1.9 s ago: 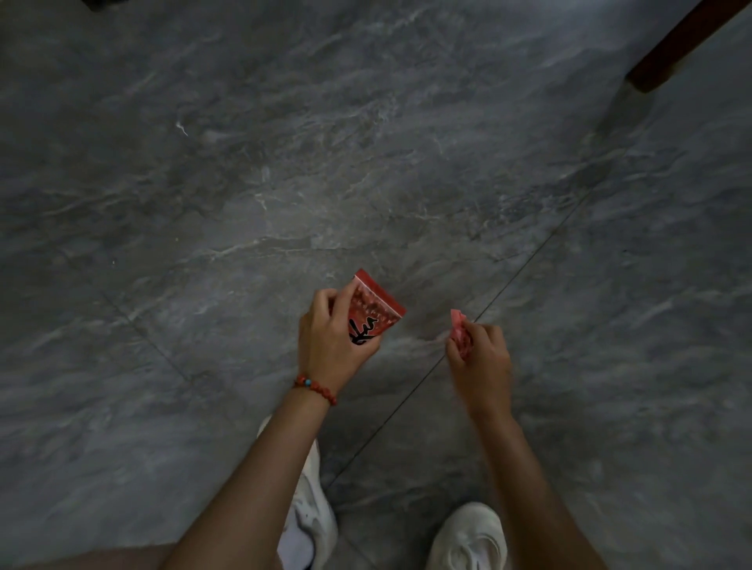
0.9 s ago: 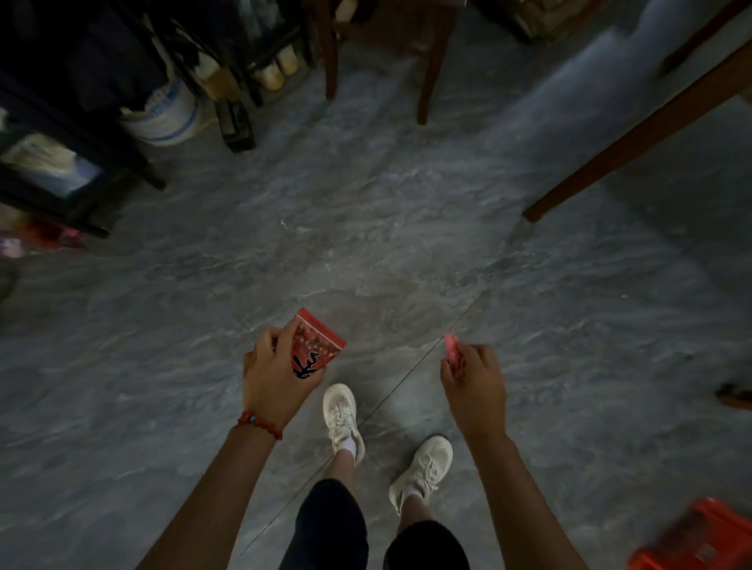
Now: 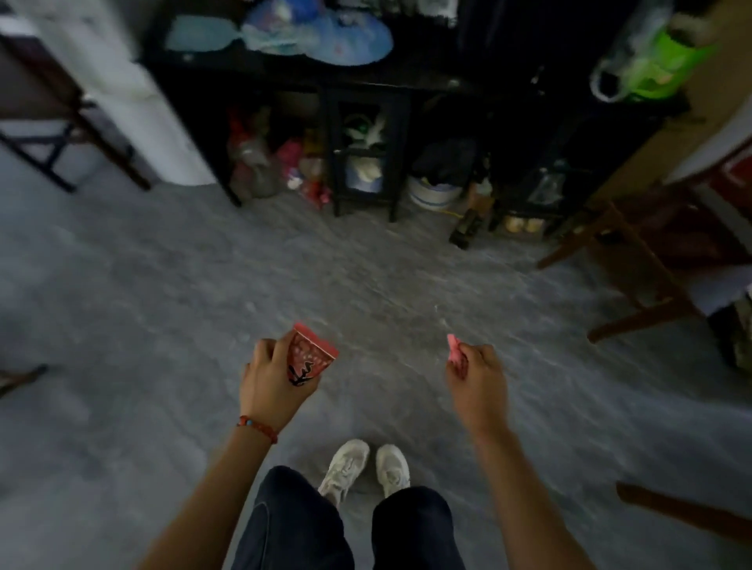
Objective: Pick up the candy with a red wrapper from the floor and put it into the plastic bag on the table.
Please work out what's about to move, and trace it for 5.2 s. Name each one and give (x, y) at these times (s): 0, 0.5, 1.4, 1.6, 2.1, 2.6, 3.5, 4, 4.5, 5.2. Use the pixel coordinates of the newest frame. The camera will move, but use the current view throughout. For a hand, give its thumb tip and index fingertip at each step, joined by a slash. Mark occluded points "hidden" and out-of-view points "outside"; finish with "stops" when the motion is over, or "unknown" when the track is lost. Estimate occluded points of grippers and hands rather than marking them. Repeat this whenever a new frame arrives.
red snack packet: (309, 355) (155, 498) outside outside outside outside outside outside outside outside
pinkish-red wrapped candy: (456, 355) (285, 385) outside outside outside outside outside outside outside outside
left hand: (318, 379)/(293, 335) (169, 531)/(99, 519) outside outside outside outside outside outside outside outside
right hand: (450, 360)/(452, 341) (284, 397)/(277, 384) outside outside outside outside outside outside outside outside

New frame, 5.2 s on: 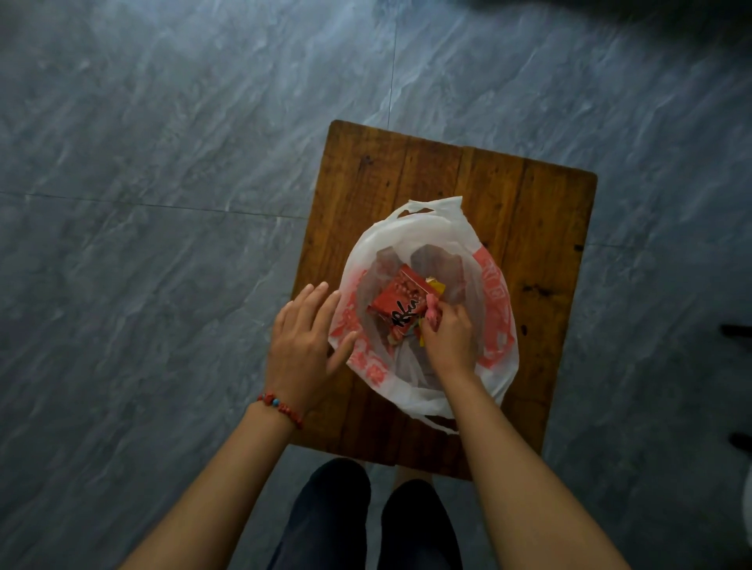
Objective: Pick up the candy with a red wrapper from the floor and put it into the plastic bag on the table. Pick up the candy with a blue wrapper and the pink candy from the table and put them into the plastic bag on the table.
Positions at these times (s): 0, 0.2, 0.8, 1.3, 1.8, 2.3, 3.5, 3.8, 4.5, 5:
pinkish-red wrapped candy: (432, 310) (433, 326) (440, 427) hidden hidden hidden hidden hidden hidden hidden
left hand: (359, 324)/(334, 296) (353, 333)/(329, 305) (247, 446)/(231, 395) outside outside outside outside outside outside unknown
right hand: (425, 314)/(432, 307) (433, 317)/(444, 300) (457, 423)/(485, 362) outside/(352, 493) outside outside outside outside outside unknown

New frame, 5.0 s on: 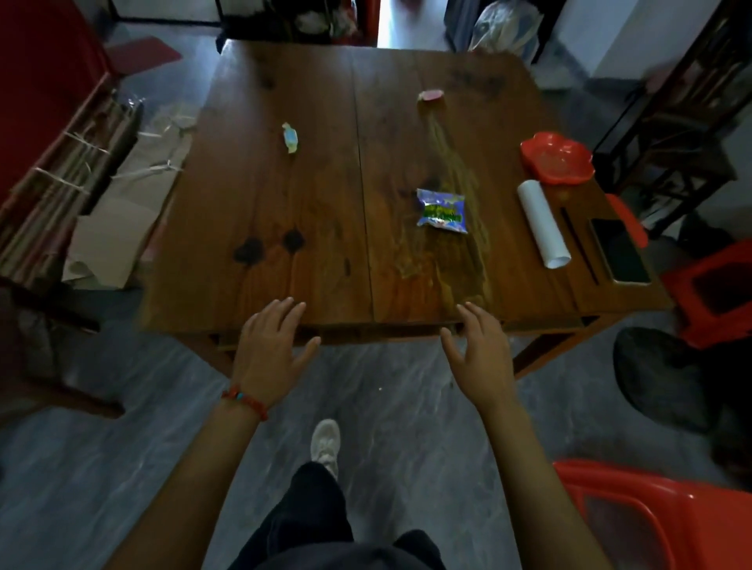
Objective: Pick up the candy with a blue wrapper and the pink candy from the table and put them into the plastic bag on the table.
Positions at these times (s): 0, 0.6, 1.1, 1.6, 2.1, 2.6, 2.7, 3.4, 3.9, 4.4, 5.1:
blue-purple snack packet: (442, 210) (442, 210) (436, 202) (428, 196) (391, 176) (374, 168) (373, 168) (364, 172) (361, 180) (380, 196) (587, 421)
light blue wrapped candy: (290, 137) (290, 137) (290, 137) (290, 137) (290, 137) (292, 134) (294, 138) (299, 162) (307, 178) (326, 177) (506, 337)
left hand: (317, 337)/(298, 317) (311, 226)/(298, 219) (324, 221)/(308, 219) (329, 217)/(313, 214) (302, 178)/(287, 162) (301, 133)/(285, 118) (301, 140)/(287, 122) (298, 166)/(295, 149) (308, 175)/(305, 163) (328, 178)/(327, 163) (505, 352)/(515, 328)
right hand: (443, 330)/(459, 311) (426, 219)/(445, 206) (414, 207)/(441, 191) (415, 204)/(434, 185) (377, 184)/(396, 161) (359, 171)/(379, 156) (359, 172)/(379, 156) (349, 174)/(370, 160) (346, 183)/(368, 168) (365, 199)/(388, 181) (567, 417)/(600, 416)

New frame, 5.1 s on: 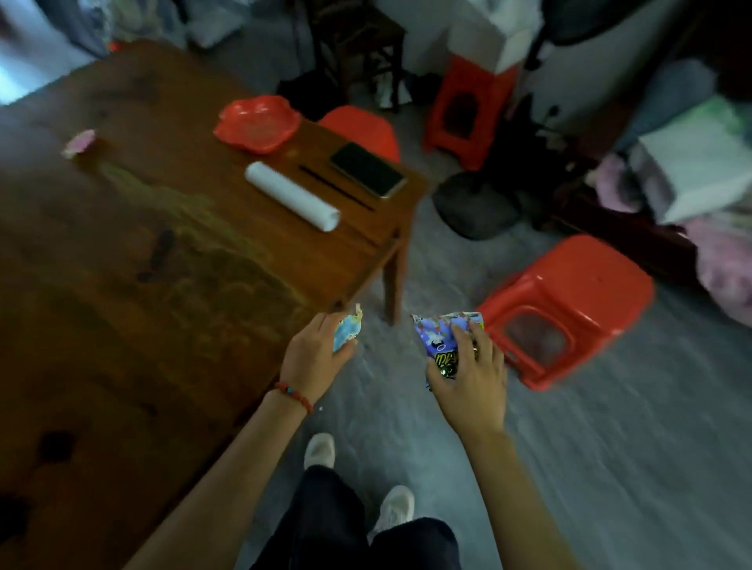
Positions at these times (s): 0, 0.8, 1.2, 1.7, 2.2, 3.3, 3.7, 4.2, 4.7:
blue-purple snack packet: (447, 342) outside outside outside hidden hidden hidden hidden hidden
light blue wrapped candy: (347, 330) (665, 384) outside outside outside hidden hidden hidden hidden
left hand: (355, 346)/(344, 320) (670, 397)/(664, 379) outside outside outside unknown
right hand: (431, 361)/(451, 330) outside outside outside unknown

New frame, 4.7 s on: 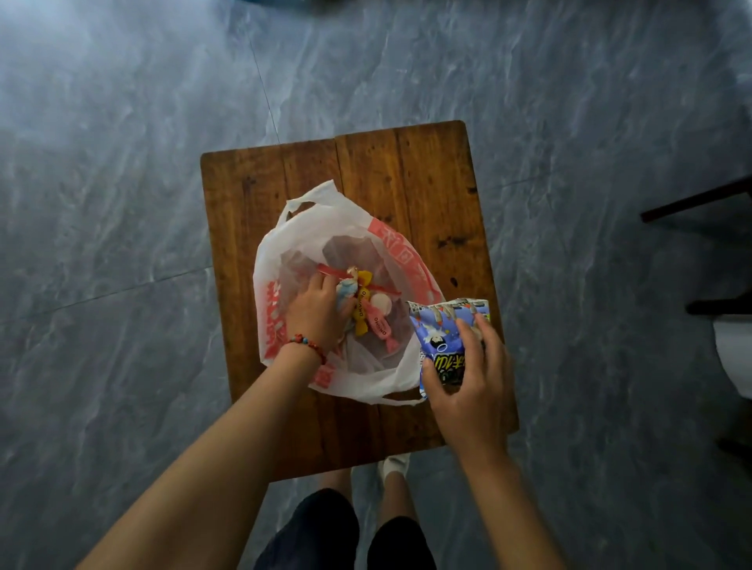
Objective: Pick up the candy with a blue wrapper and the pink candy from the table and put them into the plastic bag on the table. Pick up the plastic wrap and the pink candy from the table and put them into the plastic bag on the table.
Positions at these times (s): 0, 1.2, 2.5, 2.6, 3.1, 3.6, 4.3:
blue-purple snack packet: (448, 341) (374, 299) (354, 493) (354, 493) hidden hidden hidden
light blue wrapped candy: (347, 289) (329, 301) hidden hidden hidden hidden hidden
left hand: (354, 295)/(338, 275) (249, 386)/(226, 357) outside outside outside outside unknown
right hand: (429, 354)/(458, 317) (345, 319)/(375, 279) outside outside outside outside unknown

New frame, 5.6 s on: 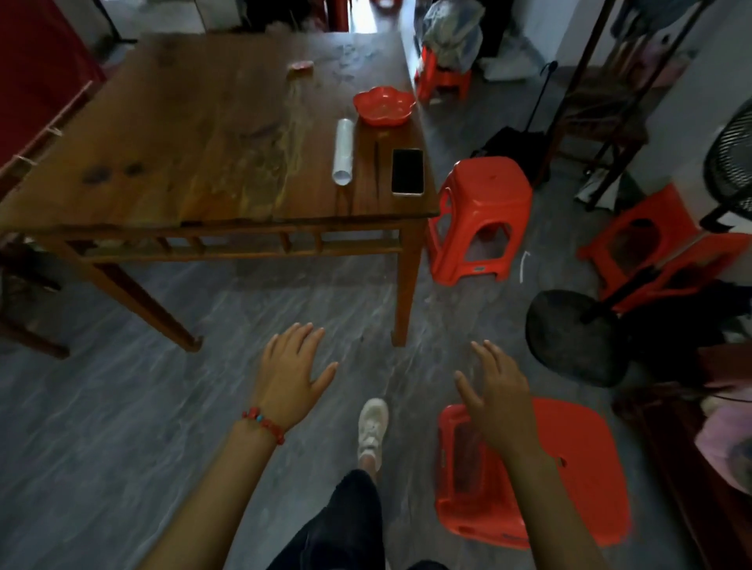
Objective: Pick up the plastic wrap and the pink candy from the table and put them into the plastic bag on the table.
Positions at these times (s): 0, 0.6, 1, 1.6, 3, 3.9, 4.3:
left hand: (336, 361)/(317, 343) (395, 182)/(382, 176) (394, 145)/(379, 146) (402, 131)/(377, 132) (329, 99)/(312, 118) (323, 104)/(308, 121) (324, 94)/(312, 127)
right hand: (457, 372)/(471, 350) (503, 199)/(521, 196) (484, 152)/(495, 147) (476, 89)/(471, 86) (324, 57)/(315, 48) (305, 74)/(297, 68) (307, 76)/(296, 71)

